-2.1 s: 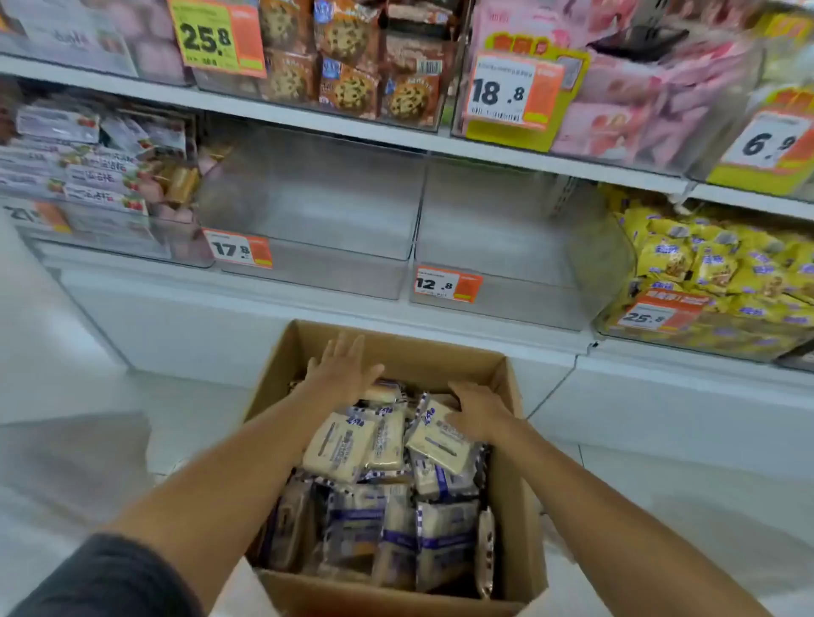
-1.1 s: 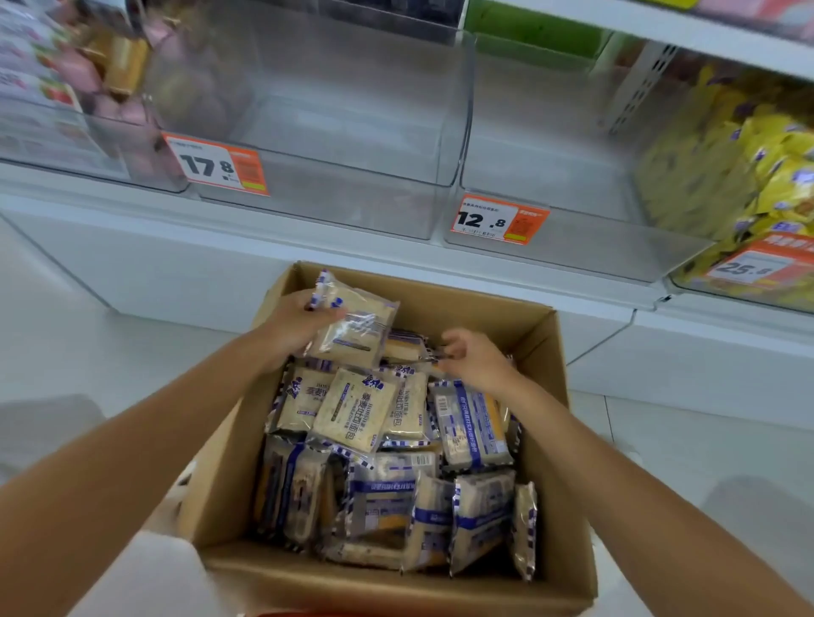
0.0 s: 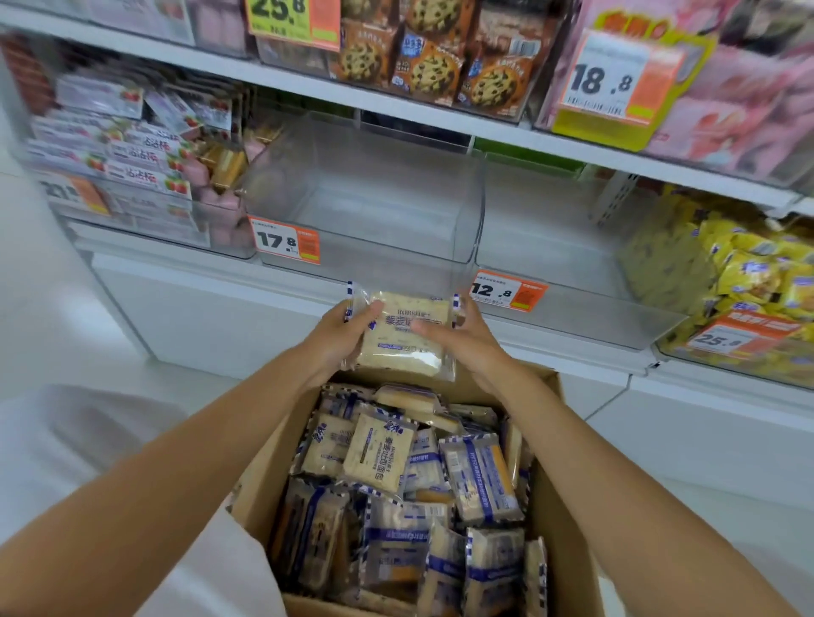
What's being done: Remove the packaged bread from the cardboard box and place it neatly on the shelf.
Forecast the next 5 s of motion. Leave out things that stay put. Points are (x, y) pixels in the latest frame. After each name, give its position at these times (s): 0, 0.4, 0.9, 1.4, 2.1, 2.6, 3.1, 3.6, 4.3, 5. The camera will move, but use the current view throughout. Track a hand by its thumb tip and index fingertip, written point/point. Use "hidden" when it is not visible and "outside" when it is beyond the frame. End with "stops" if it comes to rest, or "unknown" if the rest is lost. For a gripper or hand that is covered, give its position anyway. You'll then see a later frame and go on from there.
clear-wrapped bread pack with blue trim: (404, 333) (370, 210) (341, 174) stops
clear-wrapped bread pack with blue trim: (378, 452) (378, 452) (378, 452) (378, 452) (378, 452) (378, 452) (378, 452) (375, 458) (384, 378) (374, 358)
clear-wrapped bread pack with blue trim: (481, 478) (481, 478) (481, 478) (481, 478) (481, 478) (481, 478) (481, 478) (476, 479) (479, 424) (424, 322)
left hand: (391, 300)/(387, 314) (330, 176)/(325, 198) (279, 155)/(274, 149) (278, 155)/(272, 147) (278, 156)/(271, 146) (333, 255)/(325, 248) (366, 401)/(369, 387) (380, 454)/(376, 425) (382, 381)/(379, 376) (367, 318)/(383, 341)
right hand: (404, 330)/(438, 298) (372, 211)/(377, 204) (328, 186)/(363, 170) (341, 184)/(376, 177) (350, 209)/(343, 163) (398, 268)/(394, 261) (403, 422)/(404, 417) (481, 463)/(472, 454) (493, 415)/(476, 409) (439, 329)/(452, 324)

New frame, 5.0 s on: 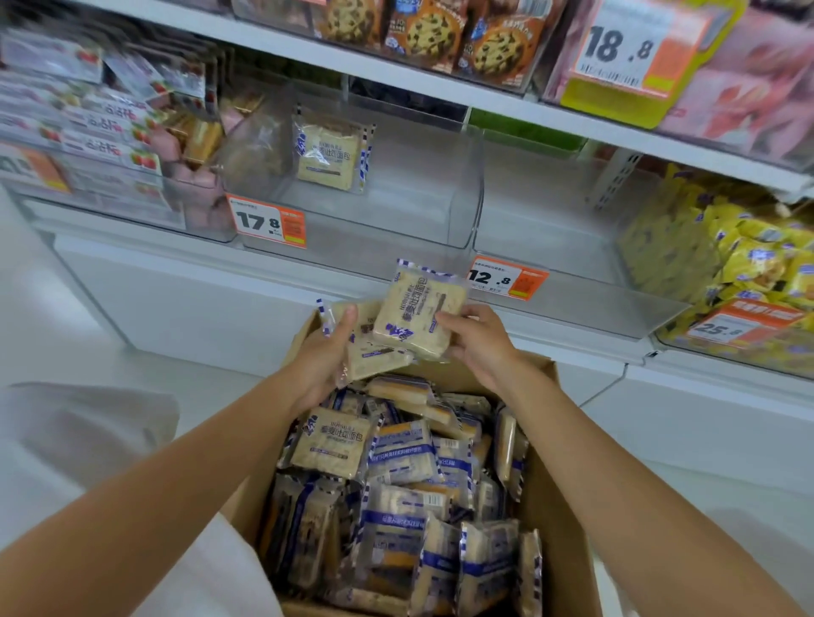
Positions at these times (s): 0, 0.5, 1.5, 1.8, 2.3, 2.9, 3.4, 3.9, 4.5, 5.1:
clear-wrapped bread pack with blue trim: (366, 351) (360, 284) (303, 141) (296, 138) hidden hidden hidden hidden hidden hidden
clear-wrapped bread pack with blue trim: (418, 312) (392, 320) (328, 170) (334, 173) (317, 170) stops
clear-wrapped bread pack with blue trim: (401, 391) (401, 391) (401, 391) (401, 391) (401, 391) (401, 391) (401, 391) (413, 366) (343, 347) (367, 356)
clear-wrapped bread pack with blue trim: (402, 452) (402, 452) (402, 452) (402, 452) (402, 452) (402, 452) (402, 452) (402, 452) (401, 448) (415, 349)
left hand: (359, 307)/(375, 332) (382, 302)/(380, 297) (257, 134)/(249, 127) (255, 130)/(250, 129) (255, 130)/(249, 131) (254, 141)/(245, 132) (360, 358)/(355, 358) (373, 377)/(358, 339) (337, 353)/(331, 348) (367, 325)/(374, 346)
right hand: (435, 319)/(449, 314) (405, 300)/(423, 282) (341, 182)/(368, 161) (345, 193)/(349, 115) (308, 193)/(301, 133) (321, 182)/(328, 140) (432, 375)/(427, 368) (441, 359)/(431, 353) (402, 449)/(401, 414) (432, 377)/(418, 350)

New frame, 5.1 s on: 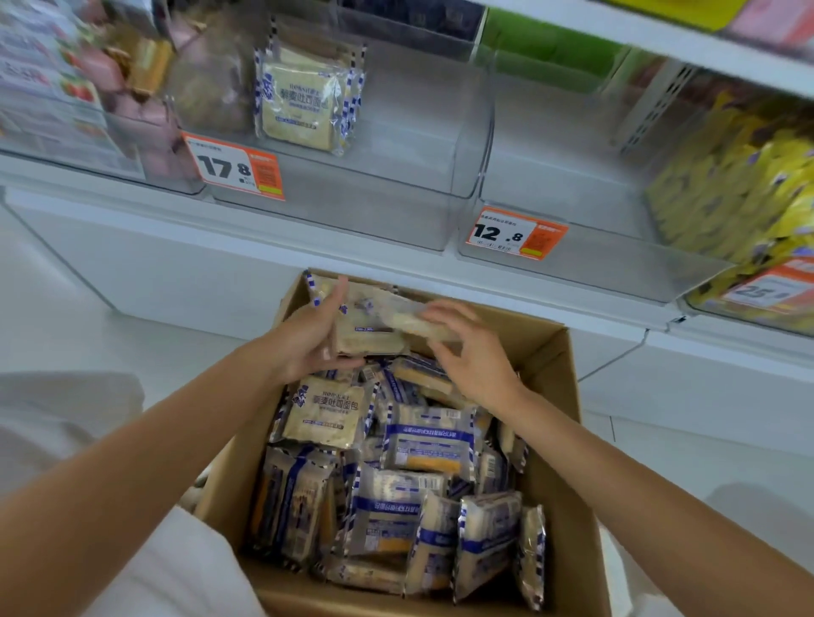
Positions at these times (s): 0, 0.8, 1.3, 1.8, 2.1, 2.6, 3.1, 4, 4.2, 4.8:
clear-wrapped bread pack with blue trim: (356, 324) (298, 237) (297, 209) hidden hidden hidden hidden hidden hidden hidden
clear-wrapped bread pack with blue trim: (410, 317) (360, 283) (346, 231) (302, 72) (299, 116) (290, 118) (297, 134) (292, 118) stops
clear-wrapped bread pack with blue trim: (422, 377) (422, 377) (422, 377) (422, 377) (422, 377) (422, 377) (422, 377) (422, 377) (422, 377) (431, 355)
left hand: (356, 288)/(367, 311) (336, 266)/(330, 249) (334, 215)/(343, 231) (213, 27)/(191, 18) (204, 51)/(198, 35) (205, 63)/(204, 54) (208, 65)/(208, 60) (240, 111)/(236, 98) (329, 239)/(321, 232) (354, 346)/(353, 332)
right hand: (430, 346)/(415, 316) (375, 271)/(398, 248) (341, 233)/(380, 152) (306, 86)/(318, 80) (294, 133)/(337, 37) (282, 141)/(271, 56) (283, 146)/(283, 55) (318, 98)/(331, 93) (378, 225)/(380, 227) (452, 353)/(449, 358)

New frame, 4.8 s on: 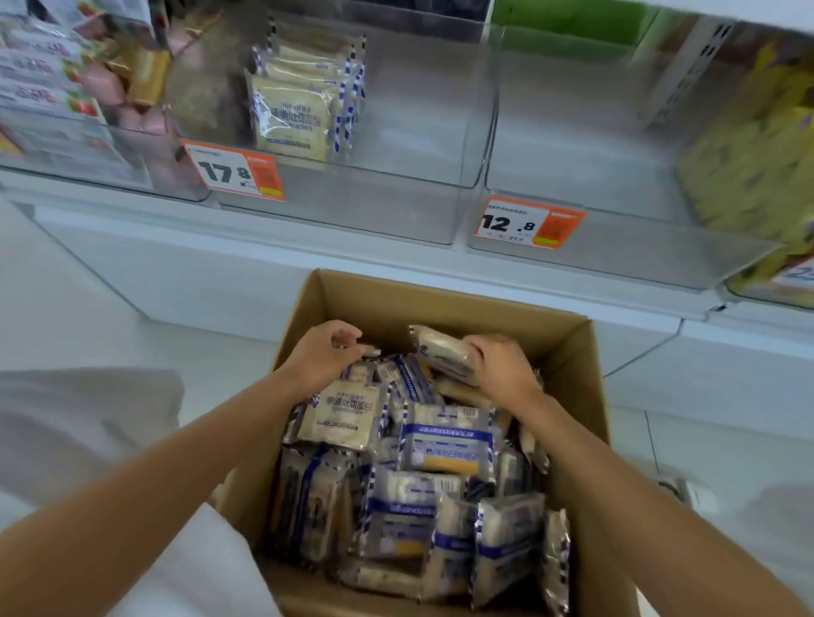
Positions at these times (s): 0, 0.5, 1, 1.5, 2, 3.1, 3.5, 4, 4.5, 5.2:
clear-wrapped bread pack with blue trim: (445, 354) (314, 314) (291, 288) (313, 244) hidden hidden hidden hidden hidden hidden
clear-wrapped bread pack with blue trim: (343, 413) (343, 413) (383, 364) (316, 207) (309, 128) (290, 139) (284, 135) stops
clear-wrapped bread pack with blue trim: (448, 441) (448, 441) (448, 441) (448, 441) (448, 441) (448, 441) (448, 441) (446, 449) (438, 363) (366, 343)
clear-wrapped bread pack with blue trim: hidden hidden (459, 389) (459, 389) (459, 389) (459, 389) (459, 389) (459, 389) (459, 389) (457, 365)
left hand: (365, 347)/(364, 333) (306, 314)/(294, 311) (282, 290)/(274, 295) (305, 226)/(293, 210) (217, 122)/(180, 75) (229, 129)/(211, 102) (342, 321)/(337, 318) (387, 369)/(387, 371) (382, 333)/(388, 390) (350, 343)/(358, 330)
right hand: (467, 352)/(465, 356) (403, 361)/(399, 343) (398, 368)/(393, 350) (308, 239)/(311, 168) (293, 134)/(312, 91) (298, 132)/(293, 84) (419, 354)/(414, 348) (463, 416)/(465, 410) (457, 378)/(451, 361) (480, 374)/(473, 374)

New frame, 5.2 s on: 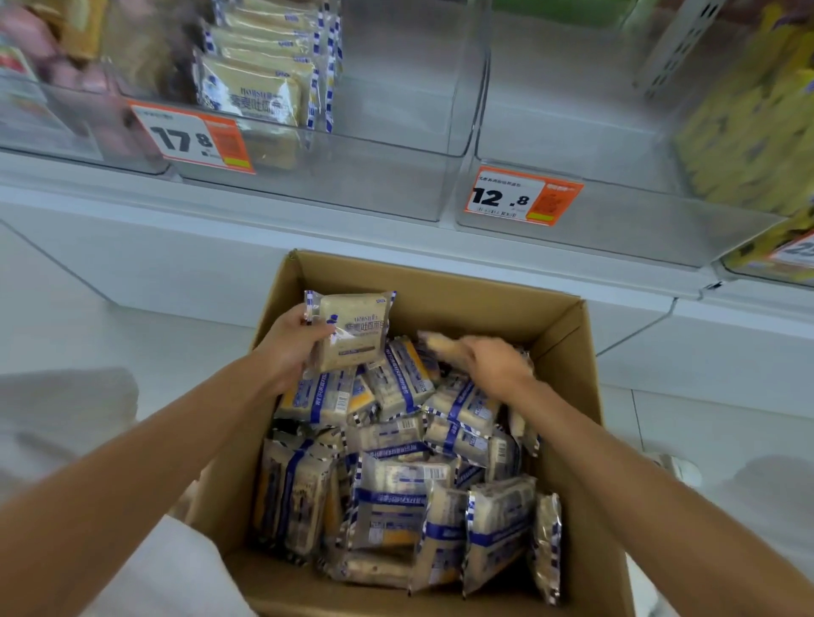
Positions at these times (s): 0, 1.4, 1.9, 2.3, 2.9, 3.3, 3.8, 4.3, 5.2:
clear-wrapped bread pack with blue trim: (348, 328) (243, 79) (237, 86) (236, 77) stops
clear-wrapped bread pack with blue trim: (445, 349) (263, 129) (248, 132) (230, 115) stops
clear-wrapped bread pack with blue trim: (399, 375) (399, 375) (399, 375) (399, 375) (384, 361) (413, 351) (360, 339) (383, 284) (353, 306)
clear-wrapped bread pack with blue trim: hidden hidden hidden hidden hidden hidden (423, 367) (414, 340) (385, 291)
left hand: (332, 328)/(340, 314) (196, 78)/(212, 68) (197, 76)/(205, 59) (332, 245)/(337, 252) (345, 346)/(351, 342) (391, 349)/(387, 334) (348, 335)/(341, 326) (389, 313)/(390, 299) (374, 214)/(386, 253)
right hand: (468, 358)/(461, 358) (277, 50)/(322, 36) (270, 50)/(292, 25) (398, 238)/(384, 224) (378, 379)/(398, 365) (437, 321)/(423, 317) (456, 389)/(450, 380) (425, 280)/(418, 272) (398, 284)/(365, 189)

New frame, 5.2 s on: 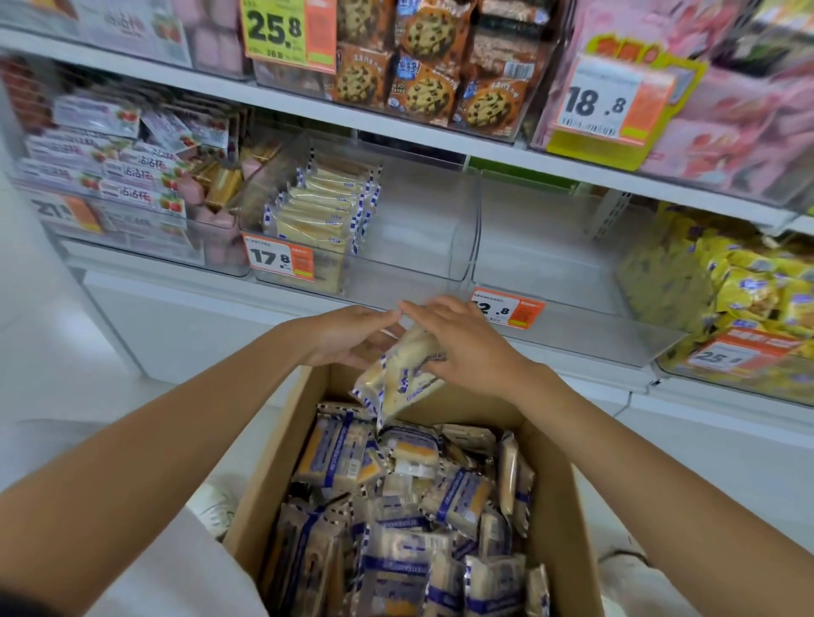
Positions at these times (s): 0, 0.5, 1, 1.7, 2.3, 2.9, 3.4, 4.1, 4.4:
clear-wrapped bread pack with blue trim: (410, 369) (408, 317) (401, 209) (427, 212) (413, 210) (404, 201) stops
left hand: (405, 316)/(410, 343) (391, 290)/(392, 296) (322, 219)/(340, 198) (347, 215)/(347, 191) (346, 214)/(347, 190) (331, 196)/(334, 182) (253, 190)/(259, 168) (336, 243)/(335, 241) (416, 373)/(412, 373)
right hand: (417, 366)/(400, 300) (407, 313)/(432, 281) (405, 218)/(427, 192) (406, 216)/(423, 186) (394, 206)/(402, 174) (382, 190)/(397, 165) (316, 182)/(365, 202) (386, 245)/(390, 227) (495, 409)/(491, 396)

